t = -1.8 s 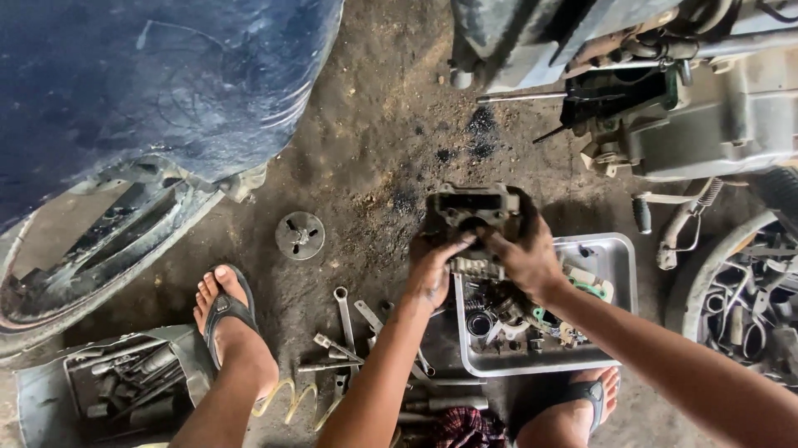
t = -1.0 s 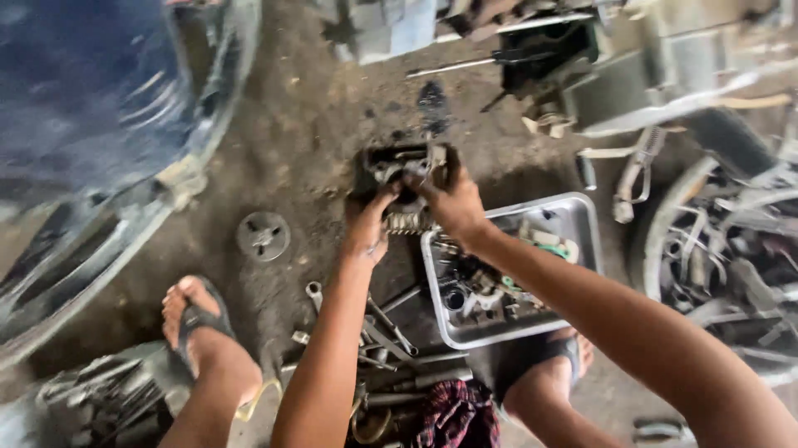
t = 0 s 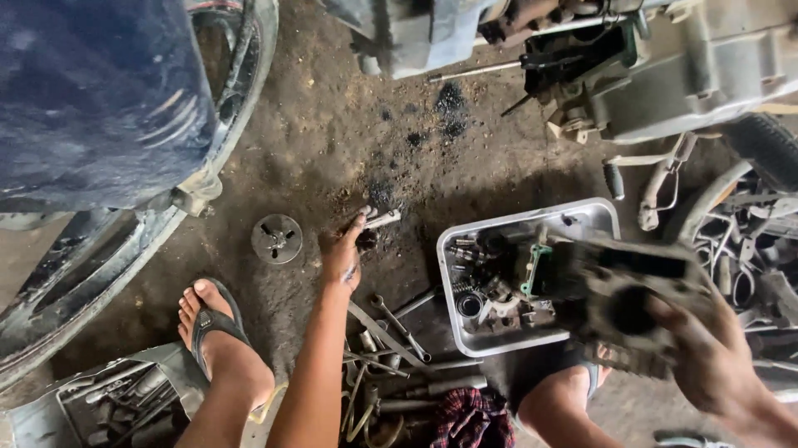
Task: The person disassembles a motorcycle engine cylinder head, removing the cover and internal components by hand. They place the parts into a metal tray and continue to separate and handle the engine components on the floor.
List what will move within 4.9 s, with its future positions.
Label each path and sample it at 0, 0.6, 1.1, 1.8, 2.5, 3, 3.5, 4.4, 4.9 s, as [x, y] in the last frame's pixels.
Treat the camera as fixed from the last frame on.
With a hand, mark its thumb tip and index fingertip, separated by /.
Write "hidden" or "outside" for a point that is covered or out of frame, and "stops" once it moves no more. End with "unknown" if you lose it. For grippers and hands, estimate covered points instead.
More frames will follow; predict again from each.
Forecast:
finned grey engine cylinder head: [630, 305] [649, 353] [642, 357] [635, 359] [630, 361] [628, 365] [590, 321] [515, 274] [507, 270]
tubular steel socket: [380, 220] [380, 232] [380, 232] [380, 232] [386, 224] [358, 223] [372, 236] [368, 273] [368, 273]
left hand: [364, 217]/[364, 213] [464, 264]/[482, 249] [488, 318]/[537, 261] [511, 309]/[517, 304] [389, 230]/[383, 216] [363, 225]/[353, 214] [391, 243]/[380, 218] [493, 291]/[485, 282] [487, 298]/[476, 267]
right hand: [654, 305]/[655, 254] [654, 381]/[663, 356] [668, 360]/[641, 361] [655, 383]/[648, 359] [659, 418]/[657, 363] [661, 423]/[656, 365] [613, 323]/[617, 282] [556, 278]/[553, 216] [521, 305]/[515, 278]

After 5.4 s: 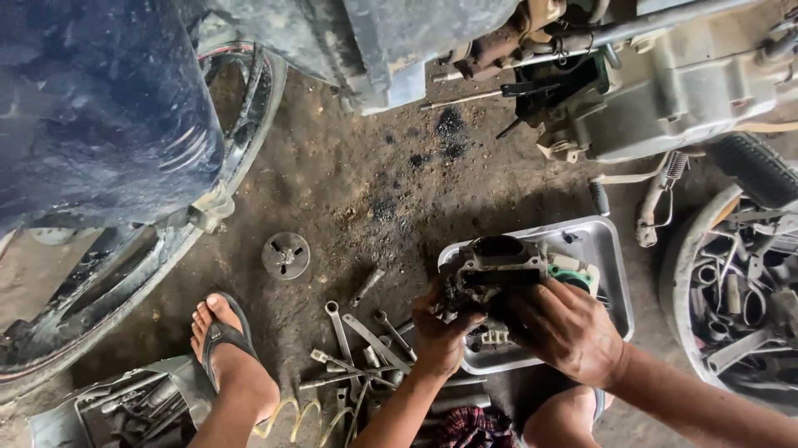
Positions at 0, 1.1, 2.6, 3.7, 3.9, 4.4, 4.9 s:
finned grey engine cylinder head: [496, 284] [523, 287] [538, 296] [540, 277] [537, 277] stops
left hand: [483, 314]/[466, 275] [512, 295]/[503, 271] [537, 308]/[519, 294] [536, 305]/[510, 280] [530, 303]/[499, 280] [521, 300]/[516, 289] [518, 298]/[510, 287]
right hand: [505, 319]/[505, 296] [537, 313]/[547, 301] [553, 314]/[566, 304] [543, 320]/[583, 275] [536, 310]/[576, 277] [529, 308]/[573, 273] [525, 304]/[562, 279]

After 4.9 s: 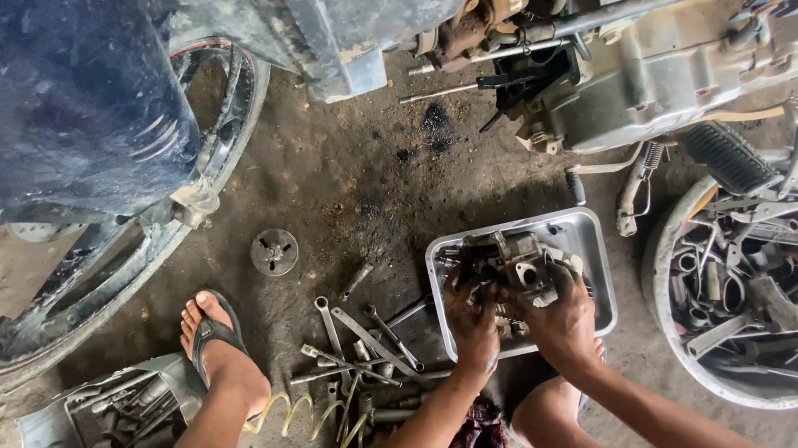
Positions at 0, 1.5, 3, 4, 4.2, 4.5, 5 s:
finned grey engine cylinder head: [514, 269] [514, 272] [328, 189] stops
small dark cylindrical engine part: hidden hidden [373, 205] [387, 193] [390, 190] [416, 230] [425, 200]
left hand: [498, 287]/[490, 276] [498, 281]/[485, 267] [376, 202]/[375, 195] [384, 202]/[387, 184] [390, 194]/[391, 187] [429, 225]/[426, 220] [432, 198]/[428, 201]
right hand: [505, 293]/[541, 268] [505, 294]/[539, 264] [550, 355]/[542, 336] [586, 397]/[574, 363] stops

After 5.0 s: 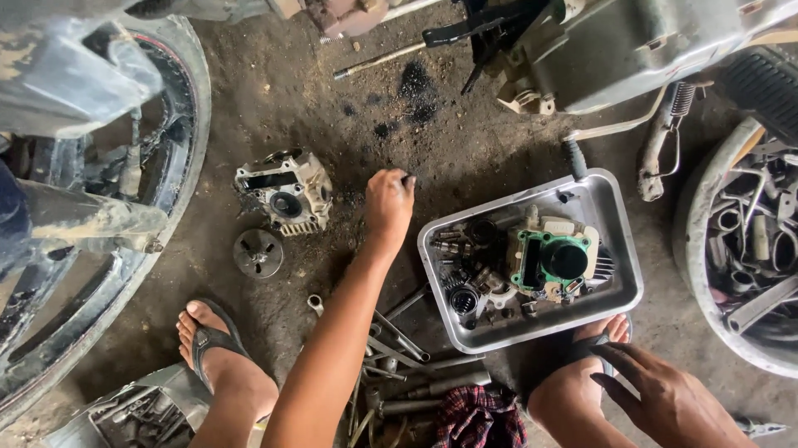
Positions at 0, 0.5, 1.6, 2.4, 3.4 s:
small dark cylindrical engine part: [407, 182] [397, 188] [501, 321] [534, 332] [405, 189]
rectangular metal parts tray: [529, 261] [529, 261] [558, 261] stops
left hand: [414, 179]/[410, 183] [401, 189]/[400, 188] [503, 316]/[503, 313] [535, 338]/[539, 328] [408, 192]/[406, 186]
right hand: [607, 393]/[593, 352] [612, 390]/[599, 354] [643, 421]/[629, 382] [598, 387]/[585, 375] [621, 390]/[612, 373]

